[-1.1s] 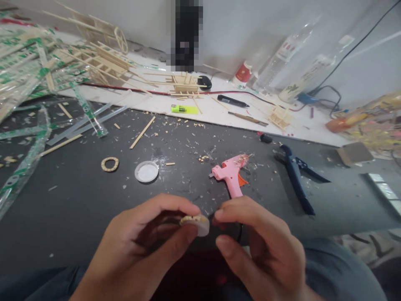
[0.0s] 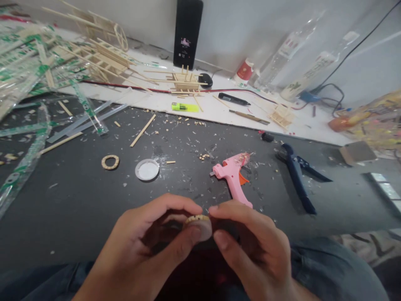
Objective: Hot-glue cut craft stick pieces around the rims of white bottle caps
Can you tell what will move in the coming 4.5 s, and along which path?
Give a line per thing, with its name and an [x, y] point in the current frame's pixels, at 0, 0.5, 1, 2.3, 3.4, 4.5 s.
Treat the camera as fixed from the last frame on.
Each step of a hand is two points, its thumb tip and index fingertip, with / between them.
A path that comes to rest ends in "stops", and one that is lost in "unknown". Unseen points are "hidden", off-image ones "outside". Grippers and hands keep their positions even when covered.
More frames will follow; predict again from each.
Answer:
white bottle cap with wood-trimmed rim: [198, 228] [198, 227] [199, 224] [191, 215] [196, 208] [196, 211]
pink hot glue gun: [231, 171] [231, 171] [231, 171] [231, 173] [263, 207] [228, 174]
left hand: [212, 233]/[202, 217] [212, 225]/[203, 217] [207, 219]/[204, 214] [195, 210]/[190, 203] [201, 206]/[195, 198] [198, 214]/[197, 199]
right hand: [216, 230]/[211, 213] [218, 230]/[210, 227] [206, 227]/[211, 224] [228, 186]/[244, 179] [248, 212]/[233, 211] [241, 191]/[238, 173]

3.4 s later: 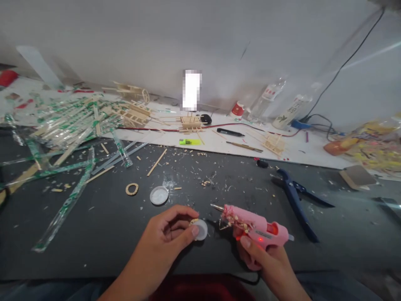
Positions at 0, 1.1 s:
pink hot glue gun: [254, 230] [224, 199]
left hand: [201, 227]/[197, 221] [199, 235]/[198, 221]
right hand: [241, 234]/[233, 236] [238, 215]/[235, 198]

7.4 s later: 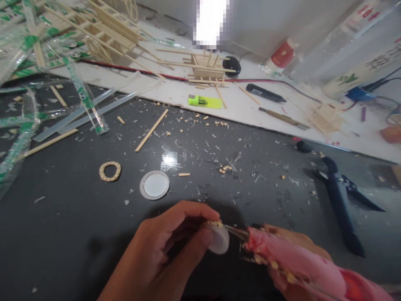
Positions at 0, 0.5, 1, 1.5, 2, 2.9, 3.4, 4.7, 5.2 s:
white bottle cap with wood-trimmed rim: [216, 237] [216, 237] [219, 261] [198, 240] [199, 255] outside hidden outside [249, 294]
small cut craft stick piece: hidden hidden hidden hidden hidden [293, 289] outside [276, 289] [270, 286]
left hand: [215, 225]/[220, 224] [214, 225]/[220, 224] [213, 241]/[218, 239] [199, 220]/[200, 216] [206, 243]/[207, 236] [264, 279]/[268, 280] unknown

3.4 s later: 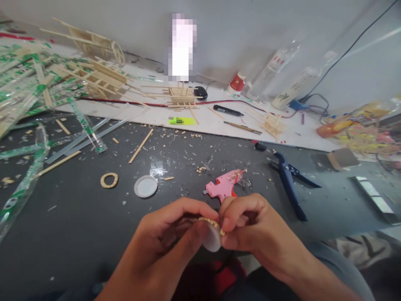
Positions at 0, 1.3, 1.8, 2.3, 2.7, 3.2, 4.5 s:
white bottle cap with wood-trimmed rim: [210, 235] [204, 227] [202, 227] [202, 227] [205, 235] [206, 240] [191, 225]
pink hot glue gun: [224, 186] [224, 186] [224, 186] [224, 186] [224, 186] [224, 186] [234, 193]
small cut craft stick piece: [222, 232] [214, 220] [212, 220] [211, 219] [214, 225] [214, 229] hidden
left hand: [217, 218]/[221, 226] [215, 223]/[213, 220] [207, 223]/[211, 222] [208, 222]/[211, 222] [220, 234]/[215, 226] [218, 232]/[217, 230] [194, 222]/[192, 213]
right hand: [217, 249]/[225, 228] [206, 227]/[214, 223] [204, 222]/[210, 224] [207, 220]/[211, 218] [218, 223]/[216, 228] [216, 229]/[212, 230] [236, 210]/[238, 202]

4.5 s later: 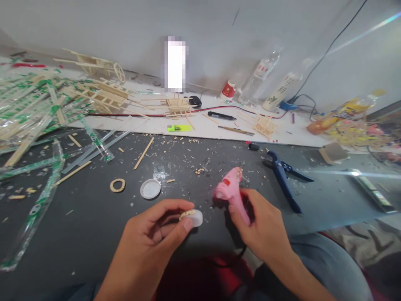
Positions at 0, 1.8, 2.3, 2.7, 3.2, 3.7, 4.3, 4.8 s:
white bottle cap with wood-trimmed rim: [192, 218] [198, 222] [198, 223] [198, 223] [198, 224] [190, 216] [191, 219] [188, 221]
pink hot glue gun: [231, 191] [250, 223] [250, 223] [250, 223] [250, 223] [229, 192] [223, 190] [223, 190]
left hand: [194, 215]/[192, 208] [194, 223]/[195, 218] [195, 223]/[197, 221] [194, 225]/[197, 223] [194, 227]/[198, 224] [189, 213]/[188, 208] [191, 215]/[191, 211] [188, 217]/[189, 213]
right hand: [233, 206]/[234, 198] [234, 224]/[240, 244] unknown

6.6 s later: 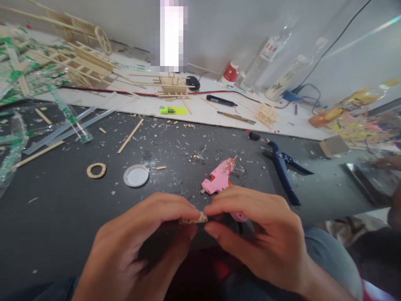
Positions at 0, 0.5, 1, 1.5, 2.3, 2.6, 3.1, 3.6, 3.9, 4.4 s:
white bottle cap with wood-trimmed rim: [195, 219] [193, 222] [199, 220] [212, 225] [262, 238] [266, 253] [243, 222] [192, 215] [184, 201] [186, 201]
pink hot glue gun: [219, 179] [219, 179] [219, 179] [219, 179] [219, 179] [219, 179] [219, 179] [219, 179] [236, 192] [253, 187]
left hand: [187, 224]/[201, 222] [188, 226]/[202, 226] [191, 230]/[204, 223] [191, 220]/[200, 211] [236, 216]/[236, 210] [259, 238]/[253, 225] [248, 218]/[230, 205] [197, 205]/[193, 202] [187, 198]/[185, 187] [120, 164]/[132, 147]
right hand: [205, 223]/[203, 222] [205, 220]/[201, 227] [199, 229]/[201, 224] [211, 233]/[210, 230] [265, 244]/[247, 232] [269, 256]/[254, 247] [248, 213]/[237, 209] [250, 181]/[253, 187] [222, 201]/[235, 193] [233, 199]/[238, 183]

